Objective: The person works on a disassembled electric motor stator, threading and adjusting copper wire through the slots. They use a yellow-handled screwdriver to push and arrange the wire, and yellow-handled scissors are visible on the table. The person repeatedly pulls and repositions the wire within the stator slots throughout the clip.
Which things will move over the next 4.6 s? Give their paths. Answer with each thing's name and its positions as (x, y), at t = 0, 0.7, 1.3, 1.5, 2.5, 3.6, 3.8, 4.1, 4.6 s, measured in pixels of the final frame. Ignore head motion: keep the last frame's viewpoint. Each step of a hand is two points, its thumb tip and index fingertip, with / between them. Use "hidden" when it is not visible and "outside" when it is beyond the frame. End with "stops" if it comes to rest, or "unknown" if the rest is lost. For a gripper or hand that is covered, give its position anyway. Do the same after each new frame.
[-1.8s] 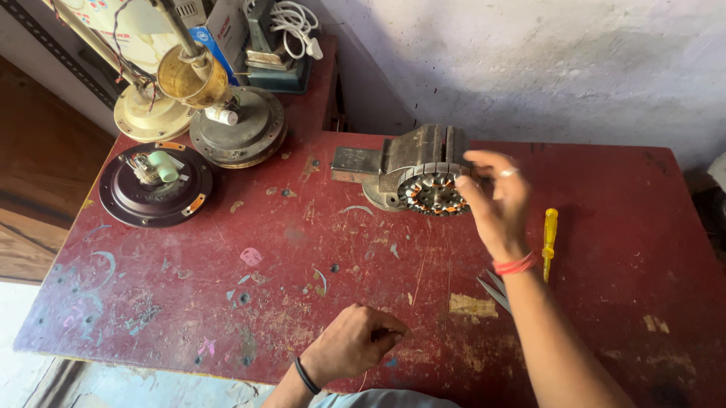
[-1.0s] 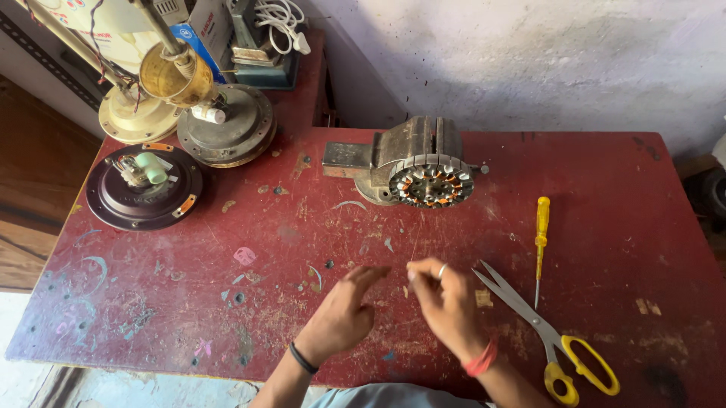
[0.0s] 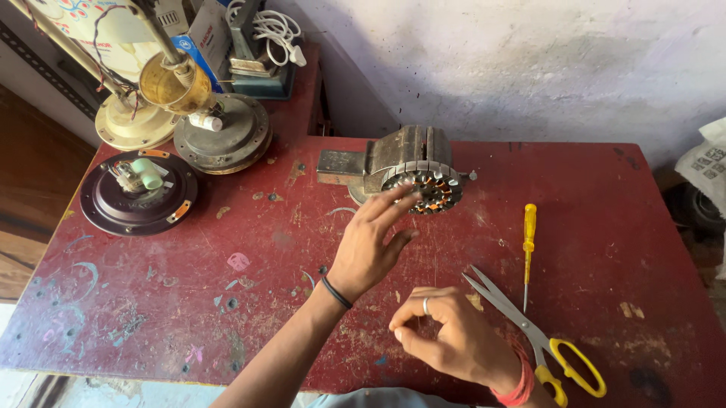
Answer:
thin copper wire: (411, 261) (405, 162) (420, 192) (423, 196) (415, 229) (424, 248) (424, 248) (431, 256) (430, 250)
left hand: (415, 235)/(418, 197) (408, 199)/(420, 216) (415, 208)/(425, 213) (419, 212)/(424, 223) (404, 250)/(414, 254) (425, 287)/(423, 304) (425, 288)/(424, 304) (438, 316)/(440, 331) (435, 287)/(430, 315)
right hand: (401, 332)/(400, 331) (425, 170)/(428, 164) (433, 160)/(423, 160) (436, 160)/(422, 160) (412, 185)/(412, 166) stops

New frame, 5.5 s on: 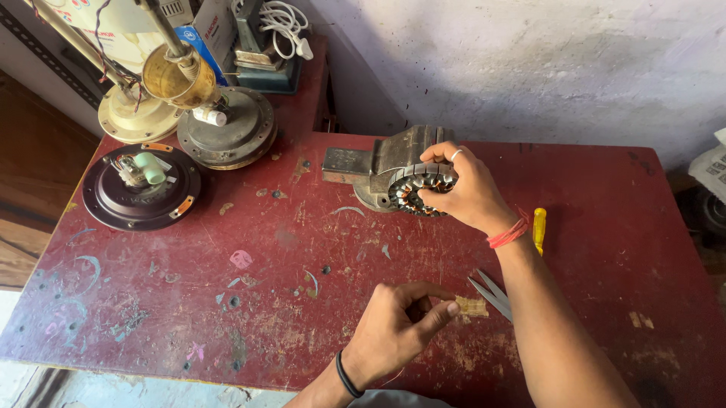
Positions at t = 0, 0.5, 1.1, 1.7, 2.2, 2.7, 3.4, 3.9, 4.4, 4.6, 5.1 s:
thin copper wire: (442, 258) (440, 258) (436, 258) (421, 270) (415, 272) (409, 268) (407, 284) (426, 266) (405, 264) (412, 263) (415, 258)
left hand: (454, 306)/(452, 302) (442, 309)/(441, 309) (433, 306)/(434, 306) (403, 335)/(416, 321) (386, 334)/(404, 324) (377, 333)/(394, 326) (361, 361)/(385, 357) (370, 277)/(371, 242) (419, 201)/(417, 159) (423, 190)/(421, 151) (420, 183)/(423, 154)
right hand: (421, 193)/(425, 159) (420, 193)/(424, 169) (422, 189)/(428, 168) (422, 188)/(430, 168) (436, 177)/(431, 170) (450, 170)/(439, 166) (431, 213)/(427, 211) (417, 334)/(415, 342) (421, 321)/(420, 321) (422, 309)/(420, 314) (422, 285)/(416, 294)

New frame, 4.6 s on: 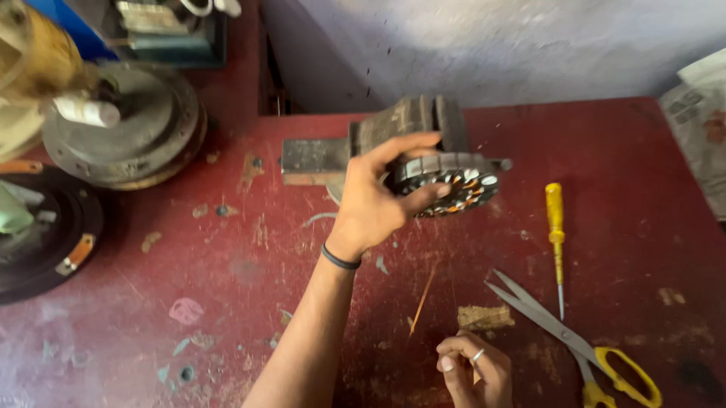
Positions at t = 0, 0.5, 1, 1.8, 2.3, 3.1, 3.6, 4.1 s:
thin copper wire: (428, 286) (431, 280) (420, 304) (426, 283) (469, 254) (440, 260) (440, 270) (445, 273)
left hand: (445, 194)/(438, 138) (438, 184)/(439, 142) (424, 203)/(445, 165) (413, 244)/(447, 226) (423, 228)/(432, 220) (406, 202)/(428, 180) (420, 212)/(431, 181) (429, 219)/(433, 186)
right hand: (448, 349)/(444, 352) (444, 316)/(437, 328) (433, 249)/(414, 220) (436, 386)/(444, 378) (468, 205)/(449, 186) (447, 211)/(437, 168) (448, 222)/(444, 173) (471, 278)/(450, 245)

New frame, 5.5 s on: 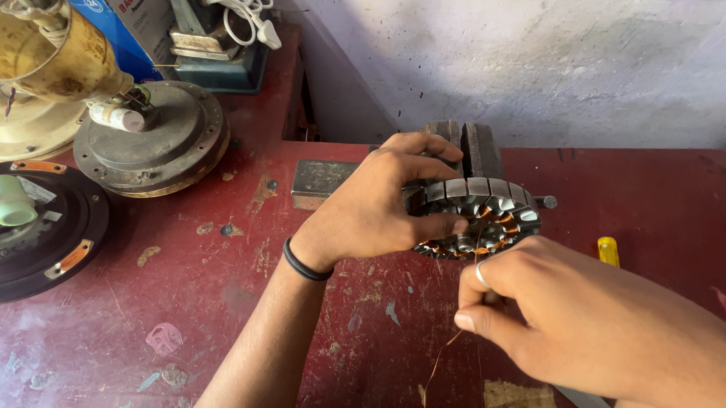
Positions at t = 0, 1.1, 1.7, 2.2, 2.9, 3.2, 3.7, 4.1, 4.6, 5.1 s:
thin copper wire: (467, 312) (451, 295) (437, 275) (456, 281) (490, 291) (477, 285) (474, 286) (471, 282) (462, 307) (465, 295)
left hand: (456, 231)/(457, 188) (467, 225)/(480, 170) (425, 212)/(485, 174) (447, 255)/(481, 235) (455, 259)/(473, 233) (460, 224)/(458, 184) (457, 187)/(461, 175) (443, 176)/(454, 167) (450, 181)/(459, 167) (439, 254)/(478, 234)
right hand: (465, 320)/(486, 327) outside (444, 269)/(447, 261) unknown

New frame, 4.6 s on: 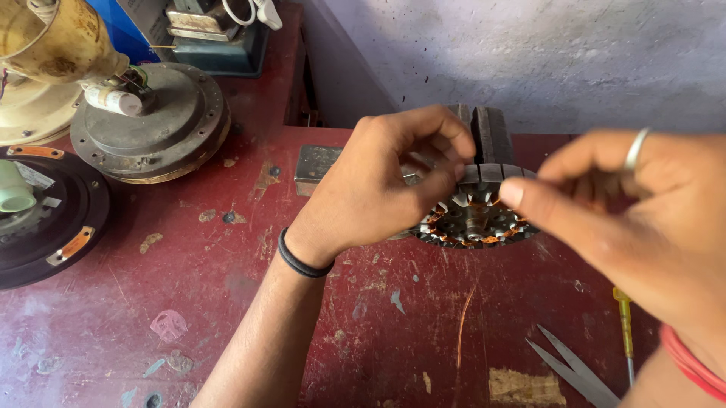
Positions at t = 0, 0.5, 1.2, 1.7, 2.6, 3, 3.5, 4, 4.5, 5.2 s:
thin copper wire: (467, 300) (470, 289) (494, 265) (493, 275) (505, 297) (503, 292) (468, 285) (445, 261) (457, 287) (459, 291)
left hand: (456, 172)/(466, 158) (444, 246)/(485, 226) (471, 251)/(466, 220) (453, 230)/(488, 172) (461, 219)/(476, 171) (465, 217)/(466, 178) (463, 225)/(465, 171) (464, 223)/(467, 176) (467, 228)/(468, 184) (450, 240)/(454, 168)
right hand: (504, 207)/(518, 197) (473, 312)/(474, 311) (513, 169)/(528, 150) (502, 160)/(498, 147) (490, 259)/(499, 260) (492, 295)/(497, 289) (467, 360)/(479, 350) (417, 341)/(444, 340) (431, 385)/(438, 374) (474, 220)/(472, 189)

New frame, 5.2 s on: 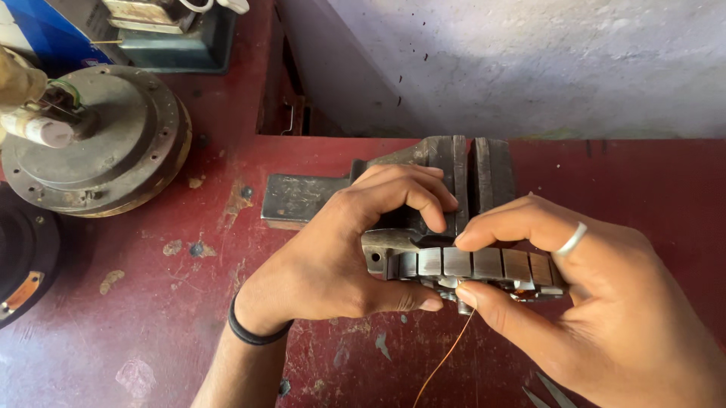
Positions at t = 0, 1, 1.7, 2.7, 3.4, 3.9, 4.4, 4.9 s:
thin copper wire: (447, 354) outside outside outside stops
yellow-handled screwdriver: (639, 339) (639, 339) (639, 339) outside (582, 177) (580, 191) (632, 204) (578, 186)
left hand: (435, 316)/(444, 234) outside outside (307, 342)/(306, 332) (307, 337)/(306, 327) stops
right hand: (466, 292)/(465, 256) (521, 313)/(523, 280) (548, 302)/(552, 261) outside (590, 364)/(608, 332) (579, 344)/(574, 325) (605, 347)/(600, 336) (585, 352)/(578, 338)

